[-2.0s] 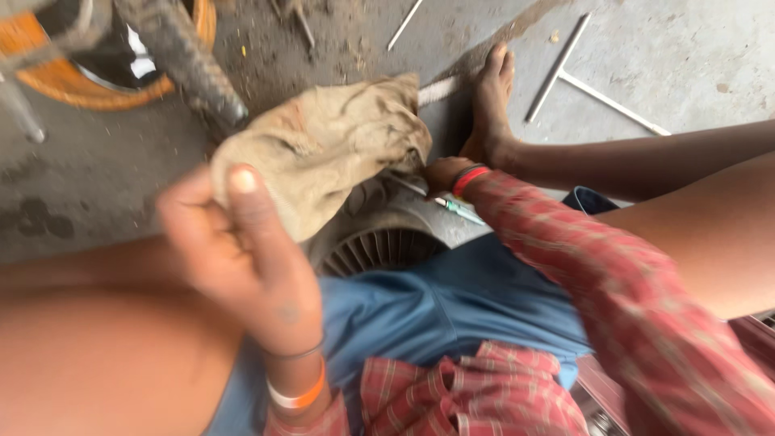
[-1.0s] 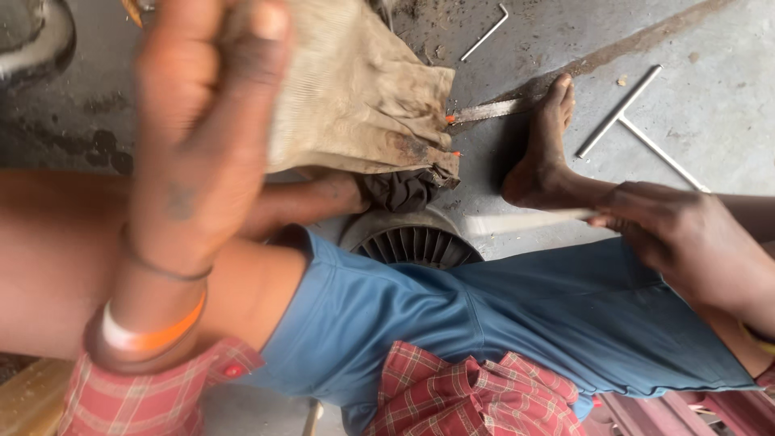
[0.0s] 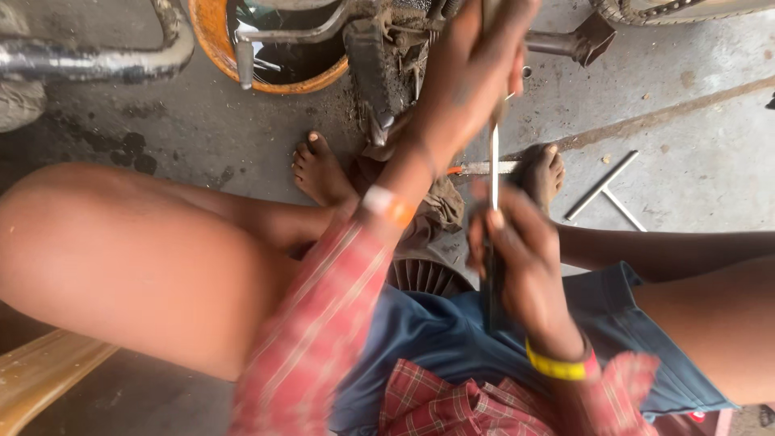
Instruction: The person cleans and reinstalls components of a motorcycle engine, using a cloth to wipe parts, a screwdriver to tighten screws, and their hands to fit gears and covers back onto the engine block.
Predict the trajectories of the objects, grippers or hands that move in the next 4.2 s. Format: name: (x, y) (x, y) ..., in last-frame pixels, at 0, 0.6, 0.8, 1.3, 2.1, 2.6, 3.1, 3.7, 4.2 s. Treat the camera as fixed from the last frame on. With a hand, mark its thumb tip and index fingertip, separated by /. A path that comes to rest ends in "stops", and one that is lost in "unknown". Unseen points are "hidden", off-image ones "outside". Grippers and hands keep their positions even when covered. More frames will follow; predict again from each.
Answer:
beige cloth rag: (438, 182) (433, 144) (429, 111) hidden hidden (421, 196) (389, 82) (425, 184) (414, 180)
green-handled screwdriver: (494, 200) (481, 130) (455, 135) (442, 139) (448, 157) (471, 148) (461, 151) (450, 134) (443, 141)
left hand: outside/(532, 33) outside/(455, 6) outside/(452, 12) outside/(448, 19) outside/(451, 22) outside/(463, 12) outside outside outside
right hand: (496, 218)/(476, 196) (473, 94)/(475, 38) (456, 89)/(458, 34) (458, 69)/(440, 34) (462, 52)/(437, 47) (492, 49)/(479, 87) (456, 90)/(457, 36) (457, 76)/(442, 29) (445, 88)/(427, 46)

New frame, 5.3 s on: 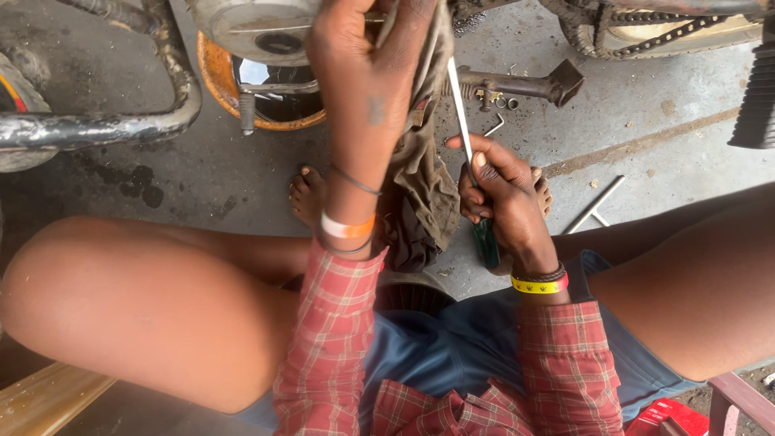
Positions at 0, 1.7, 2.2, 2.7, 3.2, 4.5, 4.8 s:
beige cloth rag: (421, 139) (405, 97) (426, 91) (463, 131) (459, 103) (454, 104) (459, 96)
green-handled screwdriver: (470, 157) (480, 200) (465, 201) (449, 244) (479, 185) (456, 191) (462, 183)
left hand: outside/(415, 8) outside/(334, 1) outside (616, 7)/outside (475, 129)/(438, 42) outside/(439, 7) outside
right hand: (477, 154)/(452, 142) (496, 204)/(467, 198) (482, 207)/(456, 209) (474, 245)/(450, 251) (498, 205)/(468, 204) (450, 183)/(438, 155) (450, 270)/(474, 199)

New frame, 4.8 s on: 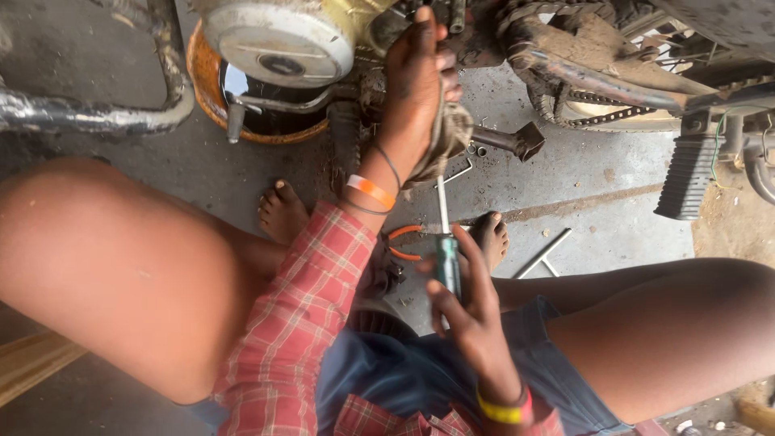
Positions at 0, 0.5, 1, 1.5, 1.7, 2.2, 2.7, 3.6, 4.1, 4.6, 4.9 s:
beige cloth rag: (448, 133) (456, 124) (437, 108) (466, 105) (464, 105) (459, 98) (461, 100) (451, 98) (447, 99) (460, 100) (446, 98)
green-handled screwdriver: (443, 212) (479, 208) (477, 177) (490, 198) (484, 199) (497, 187) (483, 194) (466, 192) (456, 181) (464, 187) (470, 182)
left hand: (423, 13)/(445, 43) (440, 36)/(461, 35) (426, 17)/(448, 46) (455, 41)/(466, 61) (452, 40)/(466, 64) (436, 29)/(454, 44) (440, 34)/(455, 57) (445, 32)/(457, 55) (438, 18)/(455, 36) (454, 17)/(472, 41) (443, 15)/(459, 49)
right hand: (425, 293)/(453, 228) (489, 268)/(508, 239) (493, 244)/(501, 209) (503, 264)/(520, 235) (496, 266)/(514, 238) (516, 258)/(528, 224) (496, 262)/(508, 227) (474, 254)/(488, 224) (466, 246)/(477, 215) (470, 253)/(488, 222) (480, 244)/(490, 212)

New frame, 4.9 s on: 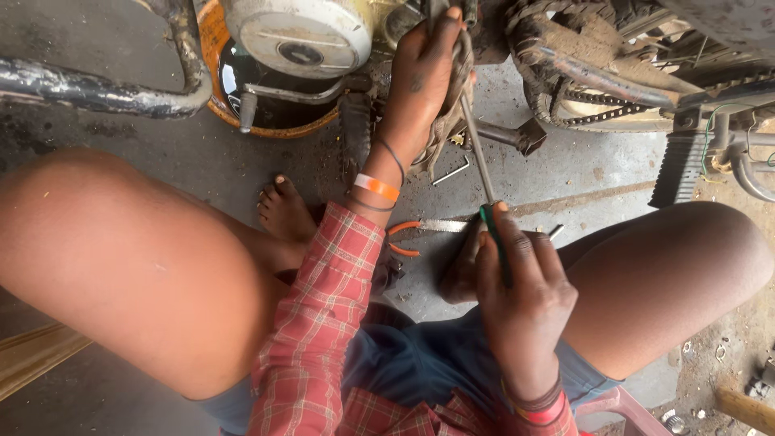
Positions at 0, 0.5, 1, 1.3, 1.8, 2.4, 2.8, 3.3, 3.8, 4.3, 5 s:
beige cloth rag: (455, 94) (424, 98) (424, 86) (444, 105) (435, 115) (433, 116) (444, 97) (464, 106) (434, 113) (459, 138) (408, 173)
green-handled screwdriver: (483, 176) (424, 186) (415, 183) (430, 191) (428, 200) (433, 205) (438, 202) (447, 200) (435, 198) (450, 225) (602, 255)
left hand: (456, 13)/(469, 47) (423, 18)/(438, 36) (426, 36)/(426, 50) (450, 25)/(446, 62) (438, 52)/(424, 68) (433, 67)/(429, 80) (435, 54)/(439, 80) (480, 76)/(461, 77) (433, 62)/(432, 77) (478, 130)/(470, 144) (544, 177)/(512, 176)
right hand: (491, 236)/(503, 205) (405, 263)/(429, 214) (400, 273)/(419, 206) (415, 260)/(437, 210) (412, 270)/(432, 222) (425, 263)/(443, 222) (425, 260)/(442, 222) (435, 251)/(452, 218) (434, 248)/(447, 212) (438, 260)/(444, 246) (582, 283)/(586, 273)

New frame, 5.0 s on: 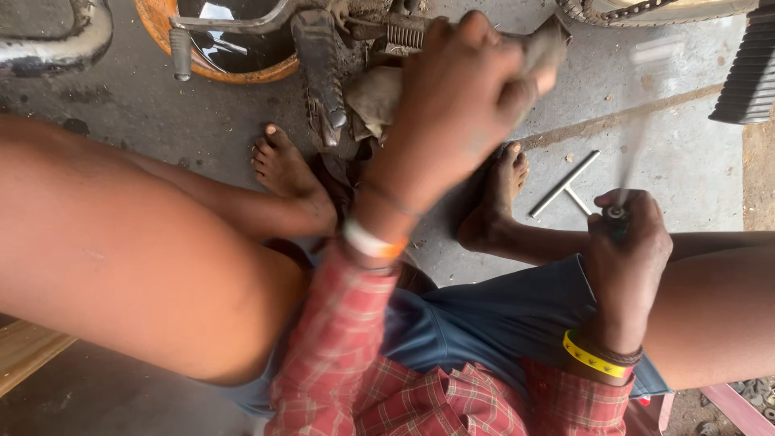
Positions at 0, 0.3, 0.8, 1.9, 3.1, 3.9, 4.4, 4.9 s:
beige cloth rag: (387, 94) (466, 137) (472, 153) stops
green-handled screwdriver: (625, 182) (562, 212) (437, 153) (470, 254) stops
black ring seal: hidden hidden hidden hidden (73, 261) (103, 238) (1, 311) (510, 195)
left hand: (546, 73)/(503, 76) (498, 104)/(444, 112) (340, 14)/(359, 0) (363, 164)/(293, 104) (45, 279)/(71, 264) (122, 242)/(93, 241) outside/(60, 305) unknown
right hand: (597, 216)/(602, 204) (555, 220)/(557, 202) (455, 200)/(453, 190) (361, 176)/(330, 142) (300, 193)/(294, 172) (355, 125)/(351, 120) (161, 308)/(87, 185) (572, 230)/(557, 97)

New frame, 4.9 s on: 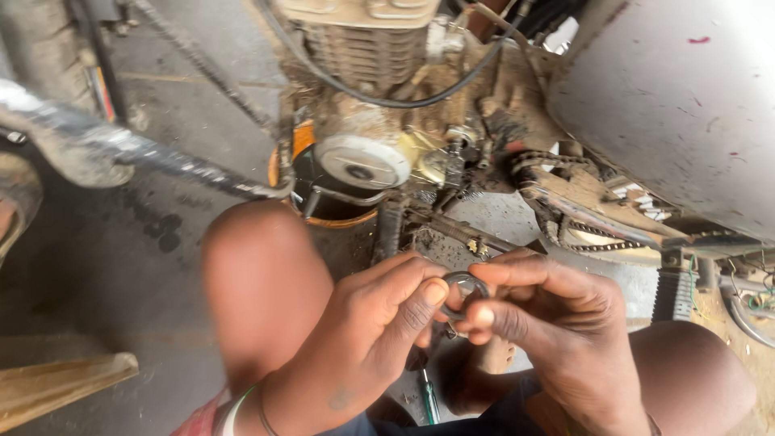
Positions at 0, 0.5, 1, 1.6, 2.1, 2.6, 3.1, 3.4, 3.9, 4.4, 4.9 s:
black ring seal: (461, 296) (499, 275) (485, 253) (474, 256) (493, 255) (486, 244) (481, 234) (464, 191) (465, 141) (466, 137) (463, 131)
left hand: (439, 289)/(454, 304) (498, 276)/(487, 272) (478, 252)/(468, 248) (469, 253)/(461, 249) (477, 260)/(478, 262) (483, 278)/(458, 294) (466, 252)/(467, 238) (435, 229)/(440, 199) (413, 224)/(412, 210) (414, 225)/(409, 218) (408, 220)/(404, 217)
right hand: (484, 315)/(480, 271) (603, 223)/(592, 234) (544, 239)/(544, 235) (540, 256)/(546, 234) (524, 271)/(531, 234) (524, 275)/(540, 243) (487, 242)/(487, 216) (452, 199)/(471, 177) (451, 145)/(481, 138) (452, 135)/(474, 131) (449, 130)/(471, 124)

